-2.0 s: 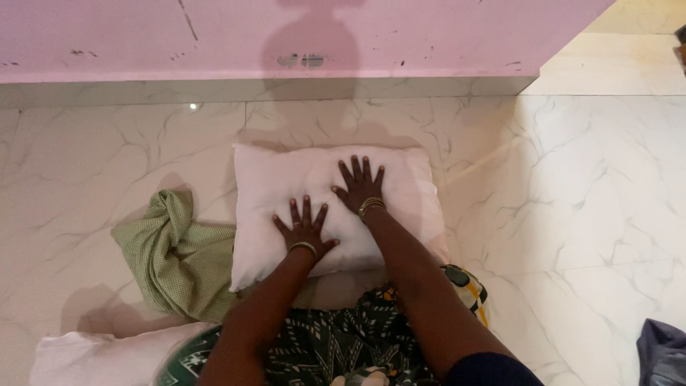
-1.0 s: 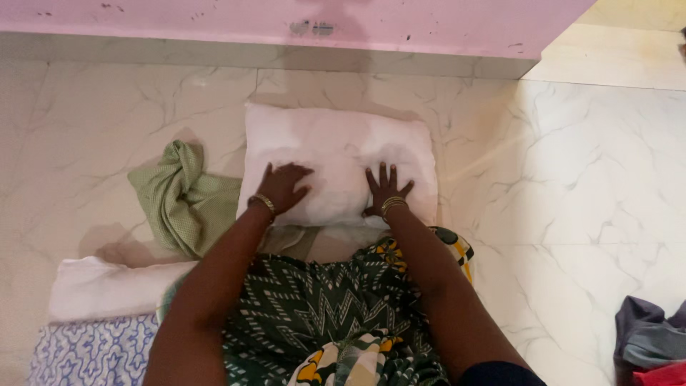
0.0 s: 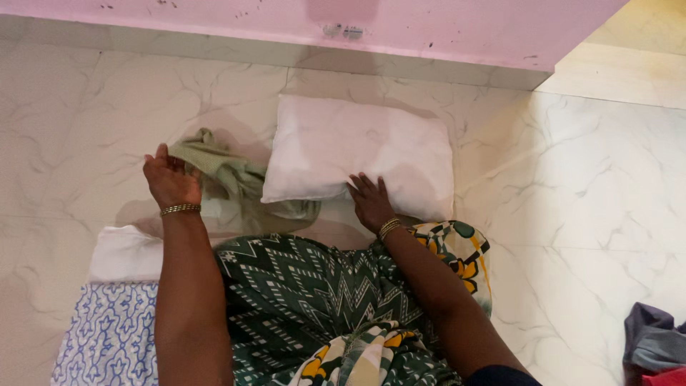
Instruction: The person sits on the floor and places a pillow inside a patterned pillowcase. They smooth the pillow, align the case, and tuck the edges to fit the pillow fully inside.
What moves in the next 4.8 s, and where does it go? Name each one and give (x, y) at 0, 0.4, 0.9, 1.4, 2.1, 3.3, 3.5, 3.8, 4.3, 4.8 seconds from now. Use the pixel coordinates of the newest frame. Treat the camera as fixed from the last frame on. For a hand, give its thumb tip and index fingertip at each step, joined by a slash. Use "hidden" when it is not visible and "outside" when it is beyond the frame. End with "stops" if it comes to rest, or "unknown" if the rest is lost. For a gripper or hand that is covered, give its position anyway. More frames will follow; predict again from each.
green checked pillowcase: (230, 180) (225, 76) (332, 152) (326, 155) (350, 169) (345, 172) (340, 172) (354, 171) (369, 83) (357, 162)
left hand: (146, 156)/(166, 143) (178, 41)/outside (289, 143)/(295, 140) (287, 186)/(275, 179) (216, 141)/(212, 144) (248, 184)/(247, 179) (271, 186)/(262, 170) (255, 170)/(254, 165) (197, 61)/(199, 54) (244, 195)/(252, 199)
right hand: (358, 202)/(349, 184) (352, 213)/(346, 199) (356, 189)/(365, 170) (368, 186)/(368, 182) (470, 144)/(476, 130) (405, 151)/(413, 129) (385, 139)/(401, 119) (429, 113)/(428, 115) (617, 60)/(616, 55) (487, 215)/(479, 214)

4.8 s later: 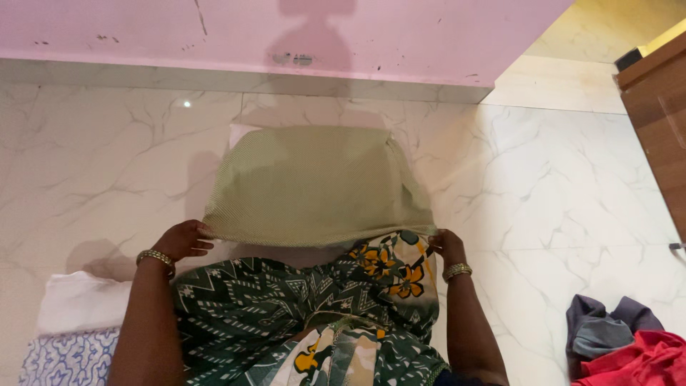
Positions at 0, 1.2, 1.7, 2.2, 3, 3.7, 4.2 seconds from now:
green checked pillowcase: (316, 184) (289, 178) (289, 179) (290, 178) (304, 204) (305, 210) (302, 214)
left hand: (202, 228)/(210, 231) (254, 217)/(253, 210) (266, 223)/(260, 218) (262, 221)/(259, 217) (254, 217)/(249, 209) (265, 173)/(262, 173) (247, 204)/(238, 199)
right hand: (444, 226)/(437, 226) (271, 222)/(263, 209) (268, 219)/(266, 210) (282, 237)/(279, 214) (305, 281)/(298, 273) (322, 293)/(317, 286) (322, 297)/(315, 290)

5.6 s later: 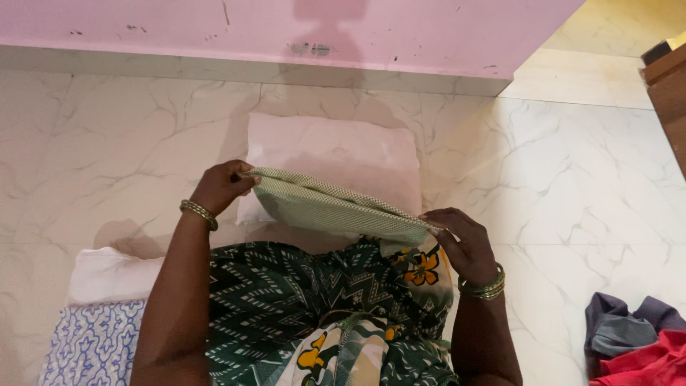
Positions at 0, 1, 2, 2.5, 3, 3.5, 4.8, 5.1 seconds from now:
green checked pillowcase: (334, 209) (343, 93) (340, 152) (339, 160) (350, 164) (342, 165) (343, 168) (346, 171)
left hand: (255, 176)/(254, 176) (240, 55)/(248, 46) (272, 181)/(271, 181) (285, 174)/(280, 156) (301, 167)/(300, 144) (317, 176)/(307, 149) (323, 177)/(317, 153) (322, 177)/(317, 153)
right hand: (437, 229)/(425, 217) (470, 102)/(466, 94) (413, 190)/(415, 191) (402, 186)/(404, 173) (316, 187)/(319, 164) (379, 160)/(393, 144) (370, 134)/(380, 120) (392, 137)/(402, 130)

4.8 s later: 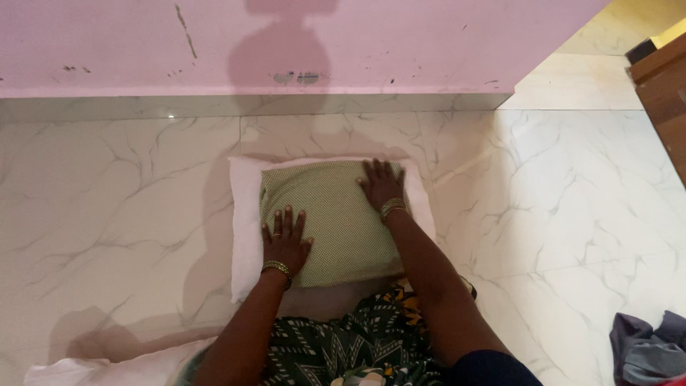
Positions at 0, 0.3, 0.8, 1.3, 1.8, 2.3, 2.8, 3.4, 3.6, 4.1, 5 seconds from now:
left hand: (312, 239)/(302, 211) (312, 239)/(302, 212) (312, 240)/(300, 214) (314, 240)/(303, 213) (314, 241)/(302, 213) (314, 239)/(298, 218) (303, 228)/(284, 204) (305, 228)/(288, 203) (309, 228)/(289, 203) (332, 251)/(317, 222) (272, 260)/(265, 261)
right hand: (358, 180)/(366, 161) (381, 177)/(390, 167) (257, 187)/(259, 163) (256, 178)/(262, 164) (270, 164)/(265, 161) (268, 213)/(262, 191) (272, 204)/(272, 179) (393, 181)/(400, 169) (392, 183)/(403, 170) (314, 264)/(315, 232) (400, 237)/(408, 234)

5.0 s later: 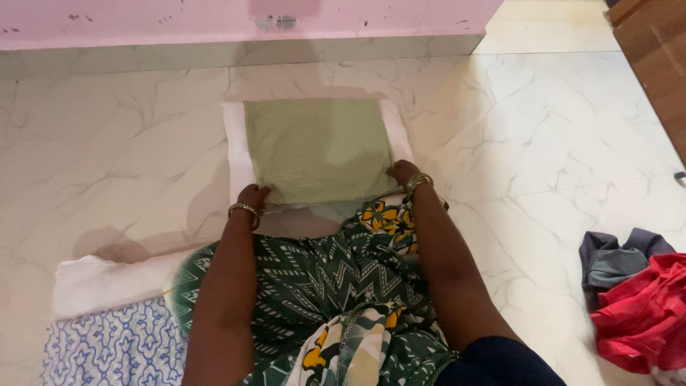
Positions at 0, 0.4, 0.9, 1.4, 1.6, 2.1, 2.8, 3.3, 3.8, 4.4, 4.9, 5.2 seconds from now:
left hand: (268, 189)/(263, 192) (251, 178)/(257, 174) (224, 125)/(237, 125) (242, 184)/(233, 186) (250, 184)/(240, 186) (253, 181)/(247, 182) (258, 163)/(251, 147) (290, 151)/(278, 128) (288, 150)/(276, 127) (296, 149)/(284, 124) stops
right hand: (384, 169)/(393, 168) (407, 157)/(413, 140) (421, 113)/(417, 98) (386, 131)/(391, 122) (383, 141)/(388, 135) (383, 140)/(392, 141) (390, 150)/(403, 137) (270, 179)/(269, 152) (361, 129)/(375, 115) (275, 143)/(273, 126) (355, 106)/(368, 96) (358, 113)/(371, 104)

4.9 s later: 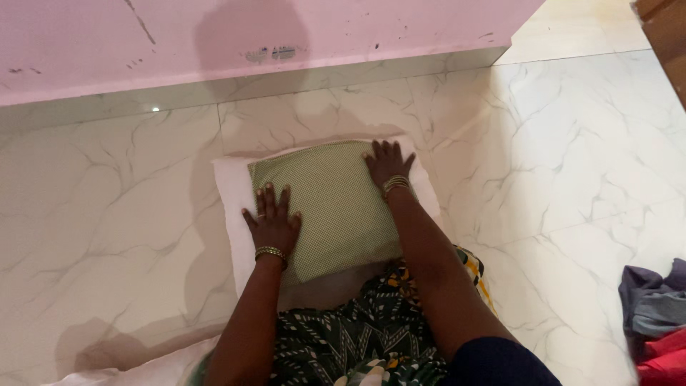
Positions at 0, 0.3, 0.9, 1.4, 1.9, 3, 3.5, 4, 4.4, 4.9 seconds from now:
green checked pillowcase: (328, 209) (329, 211) (344, 213) (338, 218) (338, 217) (321, 209) (326, 210) (324, 212) (325, 206) (324, 207)
left hand: (298, 213)/(285, 187) (300, 214)/(286, 188) (362, 265)/(360, 218) (329, 282)/(303, 222) (323, 271)/(299, 218) (292, 179)/(273, 161) (293, 179)/(275, 165) (329, 175)/(314, 152) (325, 175)/(312, 155) (326, 192)/(313, 161)
right hand: (364, 155)/(377, 140) (367, 160)/(380, 146) (356, 261)/(354, 214) (388, 257)/(391, 200) (386, 243)/(393, 196) (344, 174)/(357, 150) (340, 180)/(350, 156) (339, 181)/(348, 157) (335, 191)/(337, 165) (334, 188)/(341, 162)

